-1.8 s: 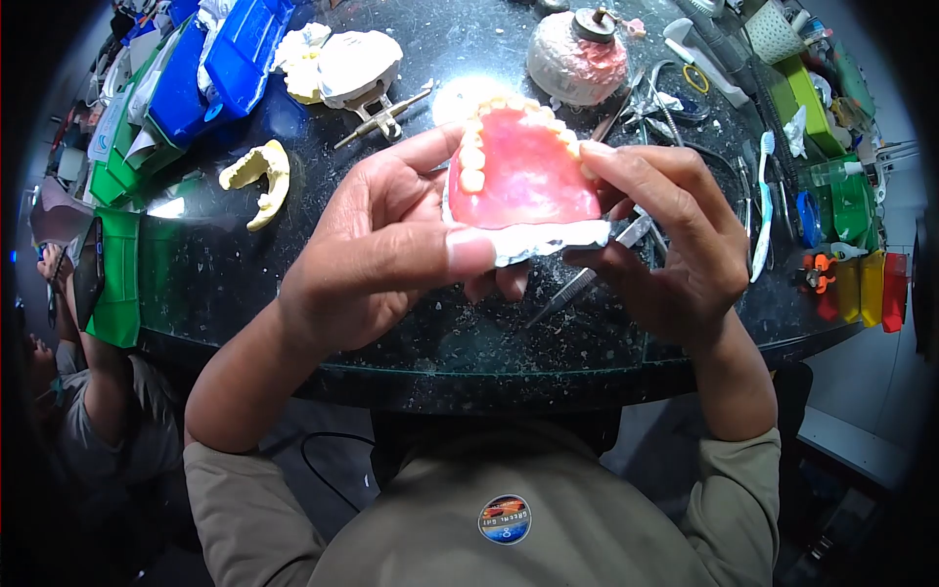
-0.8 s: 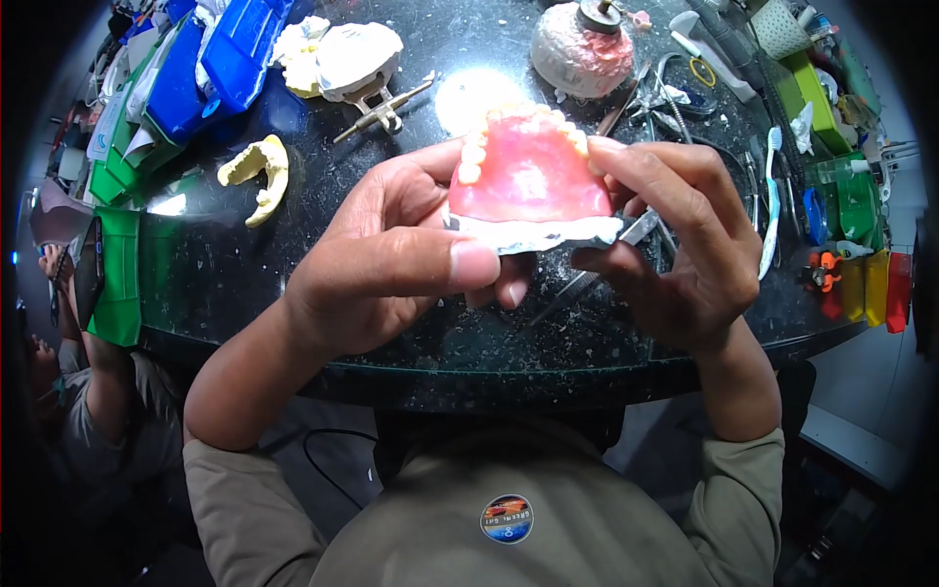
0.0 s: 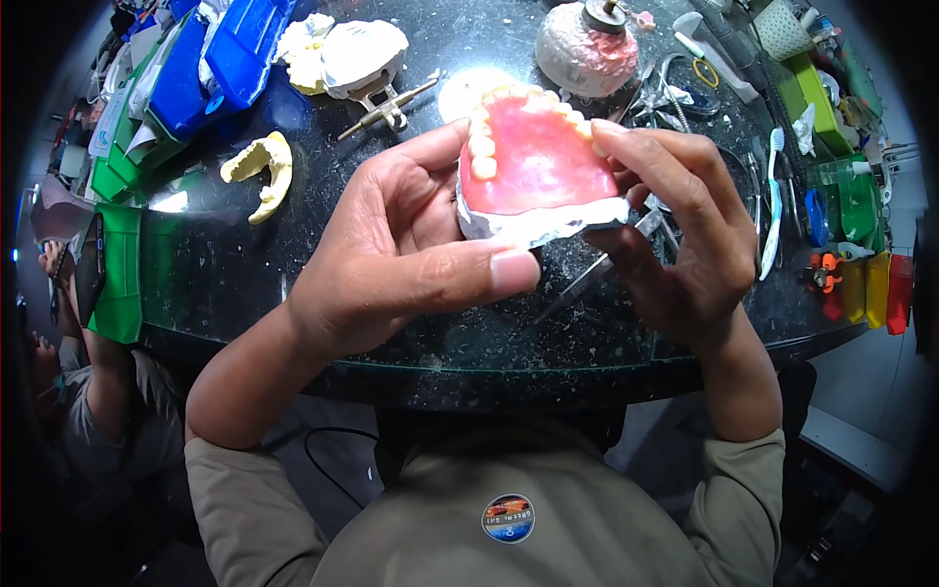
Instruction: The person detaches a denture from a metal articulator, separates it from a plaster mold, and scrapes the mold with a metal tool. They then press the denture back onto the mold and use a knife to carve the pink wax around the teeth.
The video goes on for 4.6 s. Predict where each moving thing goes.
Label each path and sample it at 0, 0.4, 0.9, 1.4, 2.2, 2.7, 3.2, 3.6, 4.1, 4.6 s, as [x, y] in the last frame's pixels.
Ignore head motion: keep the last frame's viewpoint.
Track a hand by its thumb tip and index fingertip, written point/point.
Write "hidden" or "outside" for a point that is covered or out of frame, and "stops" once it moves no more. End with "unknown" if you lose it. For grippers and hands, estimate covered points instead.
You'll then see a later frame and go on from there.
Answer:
pink wax denture with teeth: [537, 154] [535, 152] [530, 157] [531, 157] [538, 197] [544, 202] [642, 148] [641, 169] [644, 184] [697, 165]
white plaster dental cast: [538, 222] [536, 218] [533, 230] [534, 231] [508, 213] [515, 227] [503, 196] [494, 169] [504, 173] [522, 182]
left hand: [548, 271]/[541, 138] [550, 270]/[539, 133] [535, 283]/[530, 129] [523, 283]/[527, 132] [523, 291]/[514, 138] [531, 310]/[523, 146] [498, 274]/[494, 120] [508, 248]/[496, 101] [510, 256]/[501, 104] [506, 287]/[522, 96]
right hand: [596, 243]/[611, 136] [597, 233]/[609, 130] [593, 244]/[608, 140] [585, 240]/[607, 141] [564, 223]/[562, 124] [559, 221]/[541, 160] [726, 139]/[634, 113] [720, 132]/[605, 111] [719, 132]/[594, 121] [763, 121]/[606, 121]

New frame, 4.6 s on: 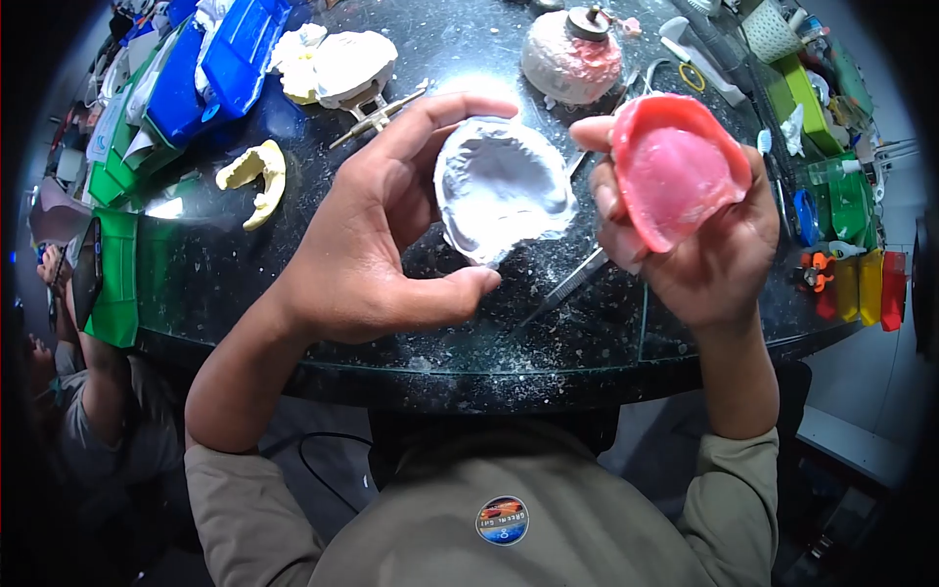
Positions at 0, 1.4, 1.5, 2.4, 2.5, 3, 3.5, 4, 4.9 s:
pink wax denture with teeth: [676, 167] [672, 163] [672, 164] [672, 164] [672, 164] [668, 165] [652, 168] [657, 153] [546, 180]
white plaster dental cast: [502, 188] [502, 215] [502, 216] [503, 218] [504, 218] [491, 187] [488, 170] stops
metal articulator with plaster cast: [357, 73] [357, 73] [357, 73] [357, 73] [357, 73] [357, 73] [357, 73] [343, 53] [489, 184]
left hand: [488, 289]/[504, 104] [488, 306]/[516, 144] [487, 305]/[520, 149] [472, 303]/[525, 143] [470, 302]/[524, 141] [468, 249]/[491, 121] [362, 112]/[327, 29] [373, 87]/[333, 6] [508, 285]/[500, 99]
right hand: [742, 121]/[587, 127] [728, 122]/[585, 126] [728, 121]/[588, 126] [735, 124]/[594, 125] [738, 127]/[597, 124] [735, 123]/[604, 116] [731, 131]/[607, 110] [746, 151]/[634, 94] [537, 235]/[587, 113]

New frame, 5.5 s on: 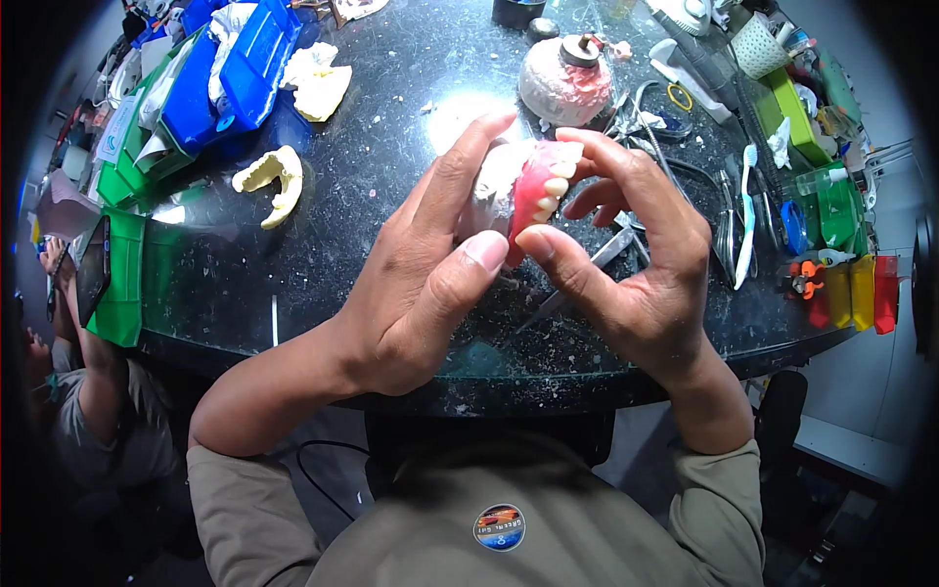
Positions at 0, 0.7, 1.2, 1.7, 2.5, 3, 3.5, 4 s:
pink wax denture with teeth: [541, 189] [510, 201] [506, 206] [511, 208] [514, 202] [410, 109] [419, 120] [421, 123]
metal articulator with plaster cast: [493, 195] [497, 259] [494, 264] [500, 269] [507, 263] [434, 152] [457, 170] [461, 176]
left hand: [486, 250]/[494, 124] [430, 168]/[529, 203] [440, 157]/[540, 203] [437, 153]/[535, 193] [435, 156]/[534, 202] [336, 110]/[431, 90] [343, 116]/[436, 103] [339, 119]/[435, 101]
right hand: [531, 248]/[570, 136] [567, 215]/[550, 159] [560, 213]/[537, 174] [571, 214]/[541, 168] [601, 188]/[547, 159] [679, 173]/[685, 165] [671, 182]/[683, 180] [669, 182]/[680, 180]

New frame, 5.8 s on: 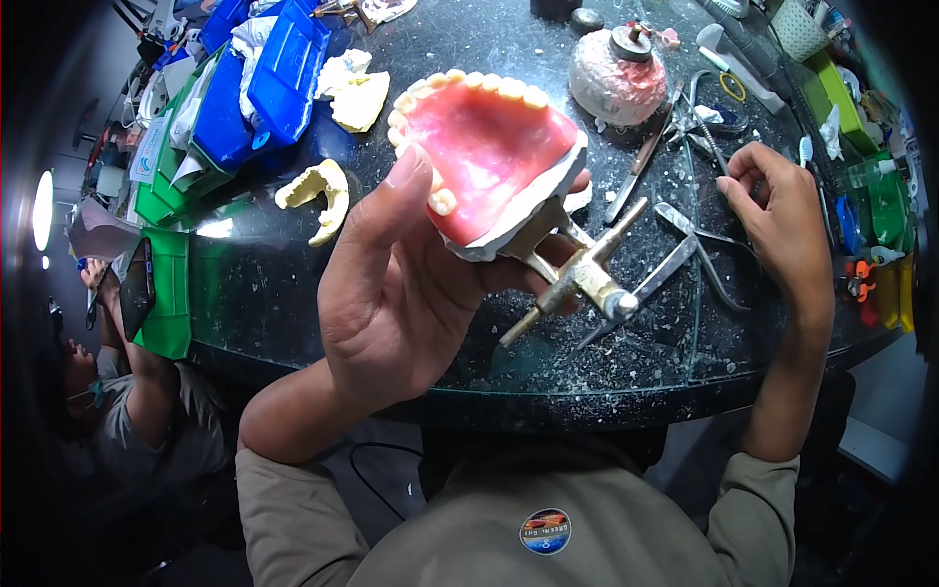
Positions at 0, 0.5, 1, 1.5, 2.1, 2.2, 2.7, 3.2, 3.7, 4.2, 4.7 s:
pink wax denture with teeth: [484, 151] [491, 153] [595, 228] [621, 299] [625, 299] [679, 260] [763, 185] [728, 199] [628, 282] [617, 269] [624, 262]
white plaster dental cast: [578, 195] [578, 195] [578, 195] [578, 195] [578, 195] [578, 195] [578, 195] [578, 195] [597, 321] [587, 291] [621, 327]
metal articulator with plaster cast: [527, 216] [531, 221] [609, 296] [611, 353] [593, 350] [595, 312] [413, 118] [390, 112] stops
left hand: [383, 145]/[511, 119] [379, 146]/[510, 122] [564, 306]/[580, 202] [598, 392]/[627, 306] [590, 376]/[620, 290] [582, 370]/[616, 282] [412, 154]/[394, 79] [538, 256]/[514, 134] [584, 371]/[614, 220] [571, 353]/[591, 179] [597, 371]/[604, 152]
right hand: [730, 184]/[741, 182] [731, 184]/[740, 182] [695, 191]/[677, 143] [630, 240]/[619, 235] [669, 225]/[646, 215] [729, 204]/[701, 171] [789, 159]/[762, 116] [758, 162]/[717, 127] [659, 234]/[647, 212] [657, 251]/[650, 214] [672, 234]/[654, 161]

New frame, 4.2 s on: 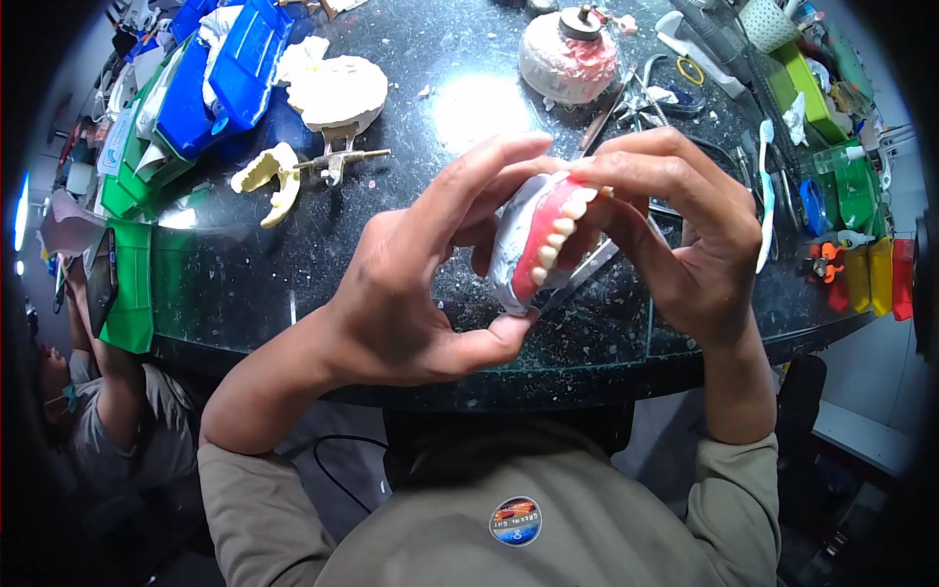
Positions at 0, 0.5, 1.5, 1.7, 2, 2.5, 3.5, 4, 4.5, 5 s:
pink wax denture with teeth: [555, 232] [586, 214] [536, 179] [505, 156] [517, 169] [520, 177] [570, 294] [572, 301] [575, 274] [638, 196]
white plaster dental cast: [515, 245] [540, 280] [540, 239] [531, 231] [536, 250] [538, 245] [535, 304] [533, 310] [533, 288] [531, 269]
left hand: [514, 323]/[526, 144] [537, 335]/[537, 115] [535, 273]/[518, 126] [527, 278]/[493, 85] [423, 217]/[493, 123] [432, 159]/[515, 147] [473, 198]/[571, 238] [492, 259]/[578, 251] [496, 224]/[577, 213] [457, 177]/[577, 204]
right hand: [597, 213]/[587, 175] [610, 193]/[591, 125] [631, 168]/[578, 137] [590, 285]/[594, 116] [572, 268]/[588, 142] [571, 276]/[589, 148] [580, 263]/[562, 190] [563, 272]/[556, 225] [577, 253]/[580, 209] [661, 162]/[653, 128]

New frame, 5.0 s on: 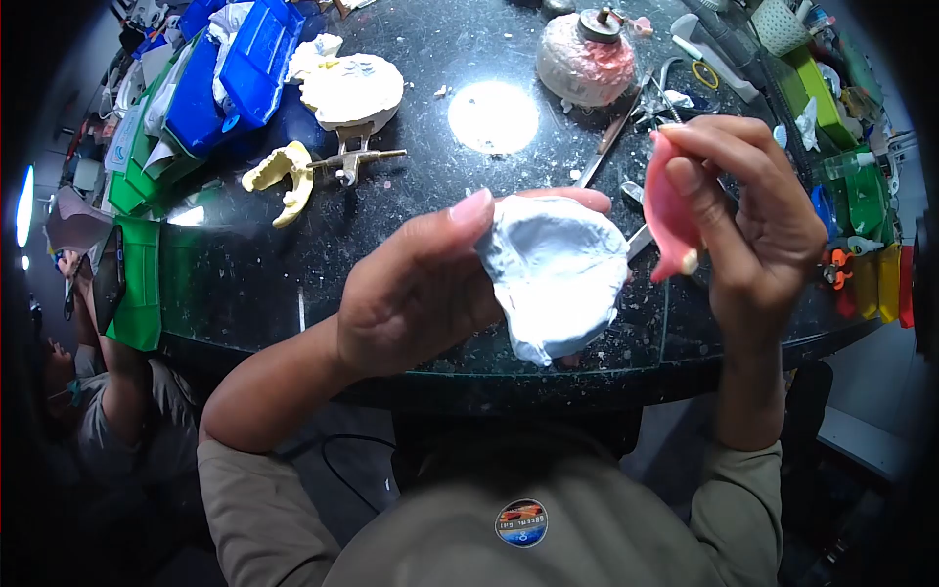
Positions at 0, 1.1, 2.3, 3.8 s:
pink wax denture with teeth: [671, 208] [524, 230] stops
white plaster dental cast: [555, 276] [491, 379] [443, 168] [448, 169]
metal articulator with plaster cast: [352, 97] [352, 97] [612, 252] [613, 246]
left hand: [484, 182]/[600, 210] [439, 195]/[610, 338] [374, 97]/[481, 110] [385, 92]/[487, 112]
right hand: [684, 171]/[677, 136] [390, 120]/[315, 74] [563, 332]/[616, 175] [557, 330]/[617, 168]

